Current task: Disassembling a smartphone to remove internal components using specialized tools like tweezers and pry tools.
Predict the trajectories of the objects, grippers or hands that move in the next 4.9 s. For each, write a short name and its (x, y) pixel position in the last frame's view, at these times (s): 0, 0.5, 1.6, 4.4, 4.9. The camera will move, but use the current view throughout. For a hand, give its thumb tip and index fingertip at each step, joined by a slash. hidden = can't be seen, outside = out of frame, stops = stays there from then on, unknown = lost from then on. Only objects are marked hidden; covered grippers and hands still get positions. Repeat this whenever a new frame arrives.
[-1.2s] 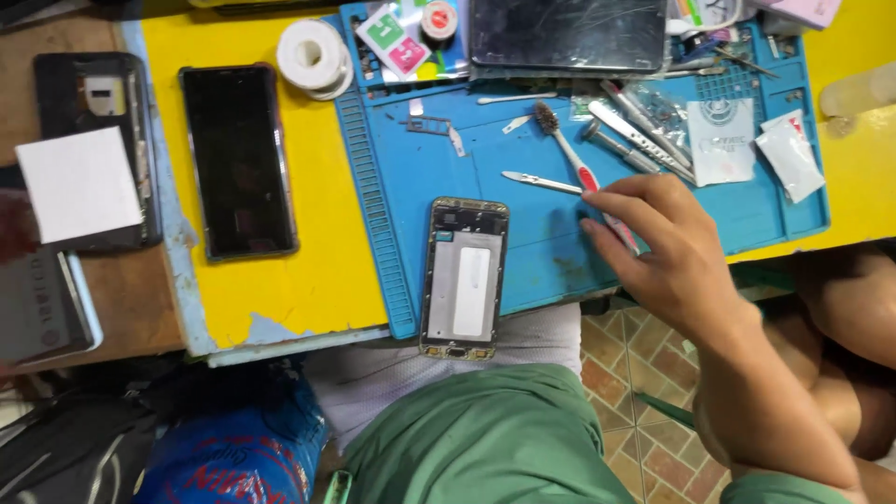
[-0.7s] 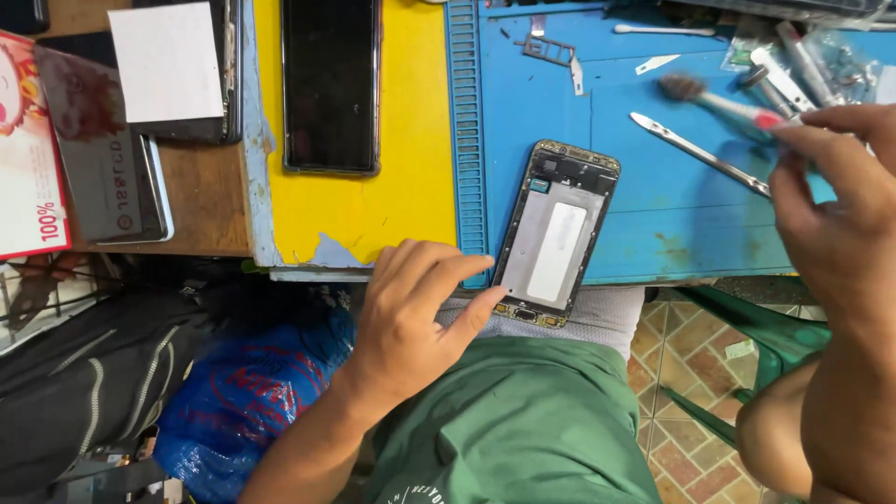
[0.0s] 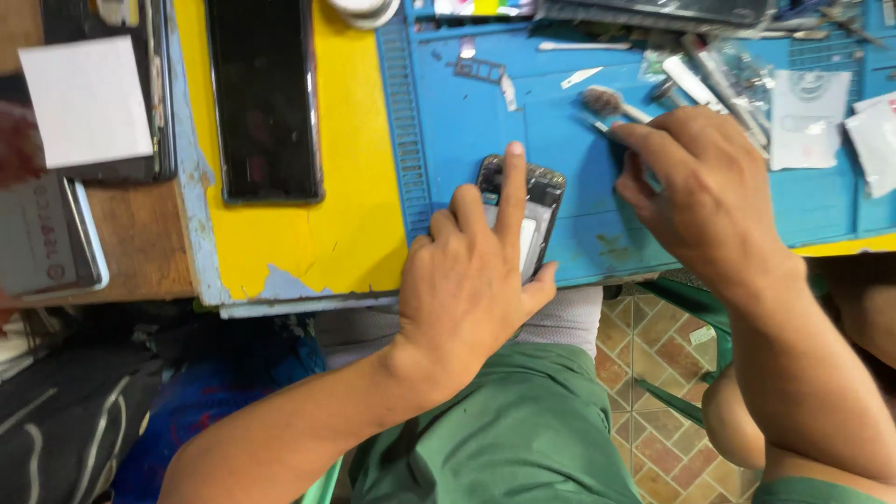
disassembled smartphone frame: (524, 231) (511, 262) (459, 212) (527, 227) hidden
metal scalpel pry tool: (606, 130) (675, 188) hidden (633, 225) (622, 223)
left hand: (553, 270)/(514, 148) (470, 310)/(522, 227) (468, 246)/(507, 229) unknown
right hand: (631, 154)/(621, 124) (673, 204)/(667, 174) (578, 154)/(588, 155) (623, 235)/(606, 210) (610, 228)/(587, 204)

